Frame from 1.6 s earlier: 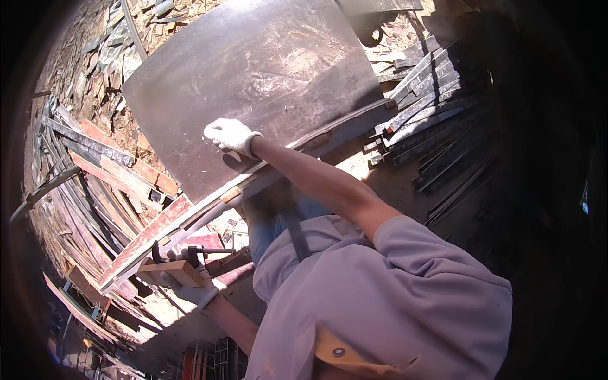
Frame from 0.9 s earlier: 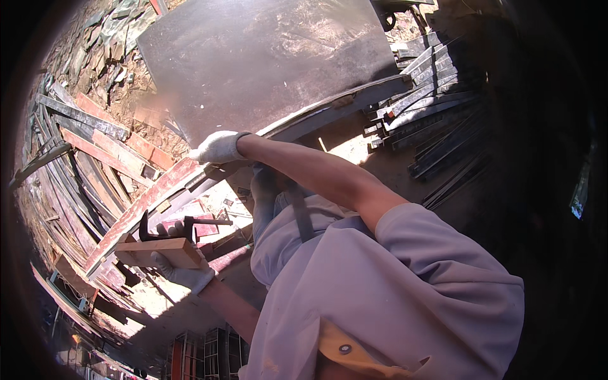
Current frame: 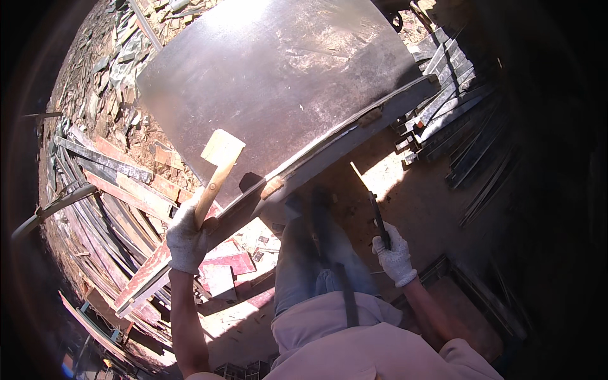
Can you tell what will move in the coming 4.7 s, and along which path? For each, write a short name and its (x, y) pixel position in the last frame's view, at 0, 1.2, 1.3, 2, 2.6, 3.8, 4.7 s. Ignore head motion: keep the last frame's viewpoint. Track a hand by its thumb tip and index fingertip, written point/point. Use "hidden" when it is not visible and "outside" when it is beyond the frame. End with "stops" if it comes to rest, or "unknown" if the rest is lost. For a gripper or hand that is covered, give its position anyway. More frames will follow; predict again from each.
L-shaped wooden stop block: (213, 185) (246, 178) (247, 179) (245, 179) (244, 179) (243, 185) (244, 176)
black metal C-clamp: (377, 215) (281, 132) (282, 132) (282, 133) (282, 133) (280, 188) (237, 206)
left hand: (214, 222)/(203, 201) (250, 184)/(240, 173) (250, 183)/(240, 173) (247, 183)/(238, 174) (248, 184)/(239, 171) (252, 187)/(239, 169) (226, 181)/(211, 162)
right hand: (371, 233)/(375, 217) (298, 144)/(313, 130) (297, 144)/(313, 130) (300, 143)/(312, 130) (291, 148)/(311, 130) (279, 215)/(288, 216) (240, 221)/(251, 218)

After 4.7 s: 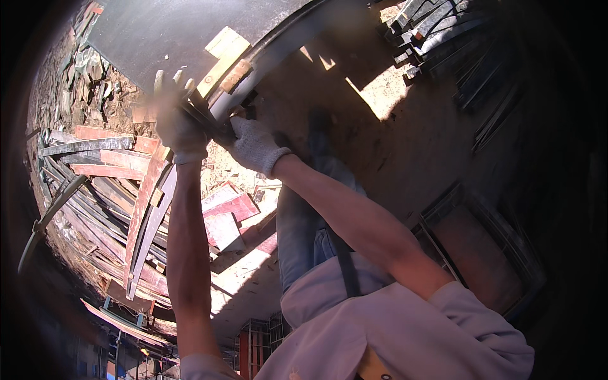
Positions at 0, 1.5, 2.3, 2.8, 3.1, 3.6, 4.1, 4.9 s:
L-shaped wooden stop block: (208, 82) (202, 77) (202, 85) (202, 88) (199, 92) (201, 93) (205, 93) (197, 90)
black metal C-clamp: (207, 123) (196, 133) (197, 130) (192, 137) (192, 140) (194, 141) (200, 139) (198, 131)
left hand: (186, 92)/(167, 76) (160, 97)/(162, 75) (162, 108)/(151, 89) (177, 130)/(173, 122) (176, 134)/(170, 124) (177, 137)/(169, 126) (180, 134)/(179, 126) (182, 121)/(171, 112)
right hand: (213, 140)/(227, 135) (232, 156)/(244, 147) (229, 154)/(226, 145) (227, 152)/(226, 150) (226, 155)/(223, 148) (227, 155)/(225, 148) (257, 164)/(244, 168) (241, 152)/(236, 163)

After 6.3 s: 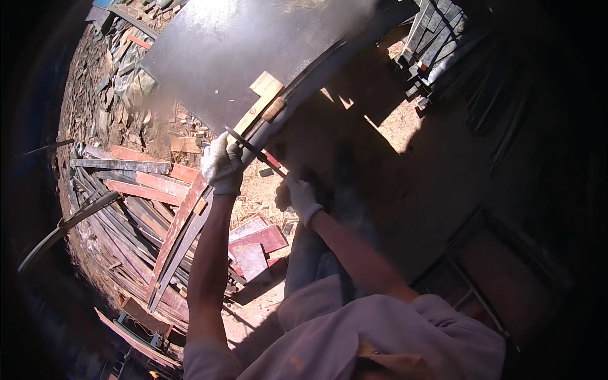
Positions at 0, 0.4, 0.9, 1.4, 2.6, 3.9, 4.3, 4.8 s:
L-shaped wooden stop block: (250, 116) (250, 115) (249, 116) (249, 120) (239, 124) (248, 116) stops
black metal C-clamp: (251, 148) (251, 150) (249, 154) (248, 160) (236, 160) (241, 154) (244, 156) (245, 151)
left hand: (234, 140)/(227, 133) (232, 143)/(226, 134) (234, 144)/(224, 135) (238, 145)/(225, 136) (228, 146)/(217, 145) (238, 142)/(228, 140) stops
right hand: (286, 170)/(280, 190) (281, 193)/(289, 176) (286, 200)/(303, 167) (276, 173)/(269, 191) (256, 180)/(257, 177) (263, 178)/(261, 185) (270, 167)/(271, 176) (261, 180)/(274, 161)

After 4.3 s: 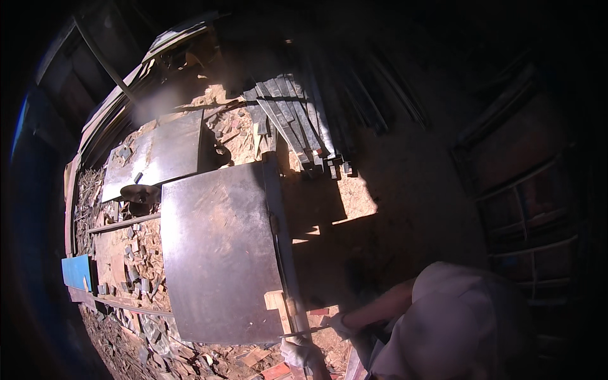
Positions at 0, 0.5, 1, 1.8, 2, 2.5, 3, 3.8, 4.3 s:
left hand: (292, 334)/(284, 337) (291, 334)/(284, 337) (290, 334)/(281, 337) (319, 253)/(317, 258) (319, 246)/(317, 252) (355, 132)/(350, 132) (367, 126)/(355, 121) (368, 126)/(355, 122) (364, 131)/(352, 129)
right hand: (323, 322)/(329, 327) (327, 335)/(321, 320) (315, 322)/(318, 331) (377, 215)/(373, 220) (380, 186)/(379, 192) (382, 138)/(385, 139) (375, 135)/(379, 128) (376, 134)/(383, 130) (375, 140)/(380, 134)

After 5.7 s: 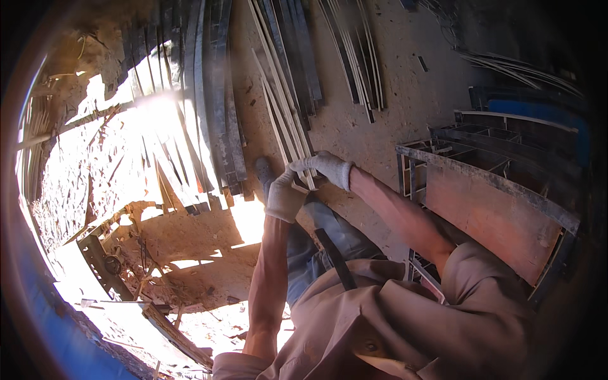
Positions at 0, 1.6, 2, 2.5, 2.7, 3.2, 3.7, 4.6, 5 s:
bundle of long dark plywood strips: (282, 104) (303, 105) (298, 116) (306, 145) (322, 161) (340, 183) (337, 206) (332, 212) (340, 215)
left hand: (287, 167)/(300, 159) (291, 181)/(289, 169) (304, 187)/(305, 175) (305, 195)/(298, 176) (309, 193)/(306, 177) (307, 204)/(315, 198) (318, 185)/(338, 186) (335, 210)/(338, 206) (340, 216)/(338, 211)
right hand: (292, 164)/(295, 169) (323, 202)/(322, 198) (316, 205)/(313, 202) (309, 207)/(297, 193) (318, 209)/(304, 199) (315, 221)/(312, 219) (353, 280)/(347, 277) stops

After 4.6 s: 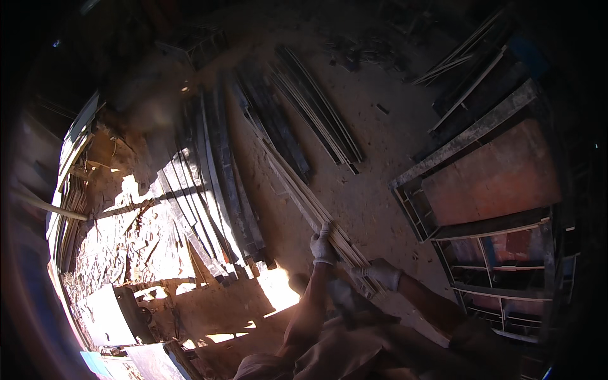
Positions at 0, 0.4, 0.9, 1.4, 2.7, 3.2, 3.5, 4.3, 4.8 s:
bundle of long dark plywood strips: (306, 204) (311, 206) (332, 217) (259, 222) outside outside outside (176, 375) outside
left hand: (325, 223)/(330, 224) (330, 227)/(331, 227) (343, 221)/(355, 222) (308, 254)/(312, 236) outside/(187, 379) outside outside outside (199, 379)/(182, 377)
right hand: (351, 268)/(353, 272) (357, 272)/(355, 278) (403, 318)/(407, 306) (395, 309)/(392, 288) (156, 329)/(146, 330) (160, 354)/(149, 353) (173, 344)/(172, 342) (161, 347)/(149, 339) (179, 364)/(177, 364)

